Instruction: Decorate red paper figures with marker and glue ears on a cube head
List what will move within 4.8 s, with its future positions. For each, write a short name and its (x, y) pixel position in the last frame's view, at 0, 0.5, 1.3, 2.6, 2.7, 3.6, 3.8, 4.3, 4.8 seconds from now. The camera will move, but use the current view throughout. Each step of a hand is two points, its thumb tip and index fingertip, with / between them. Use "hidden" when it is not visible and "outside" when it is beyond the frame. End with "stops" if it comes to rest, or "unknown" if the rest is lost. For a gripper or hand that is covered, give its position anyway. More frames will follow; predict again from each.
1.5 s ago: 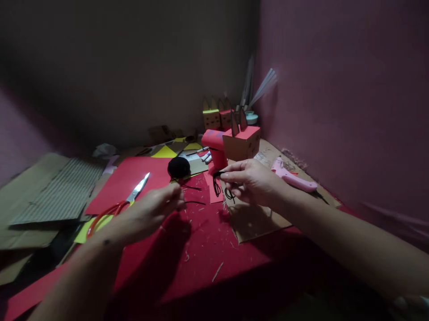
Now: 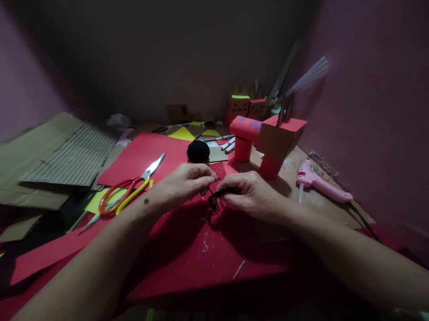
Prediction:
bunch of black yarn strands: (214, 198) (219, 200) (214, 195) (234, 188) (234, 188) (237, 188) (241, 186) (234, 191) (239, 196)
left hand: (218, 180)/(217, 187) (219, 204)/(222, 204) (212, 181)/(213, 188) (220, 168)/(223, 175) (223, 166)/(227, 175) (230, 171)/(234, 178) (231, 173)/(233, 181) (224, 169)/(227, 178) (205, 166)/(208, 168)
right hand: (219, 195)/(212, 199) (223, 196)/(215, 199) (222, 191)/(217, 179) (233, 176)/(243, 169) (234, 182)/(240, 165) (229, 197)/(232, 167) (218, 195)/(220, 172) (224, 179)/(223, 197) (236, 172)/(241, 191)

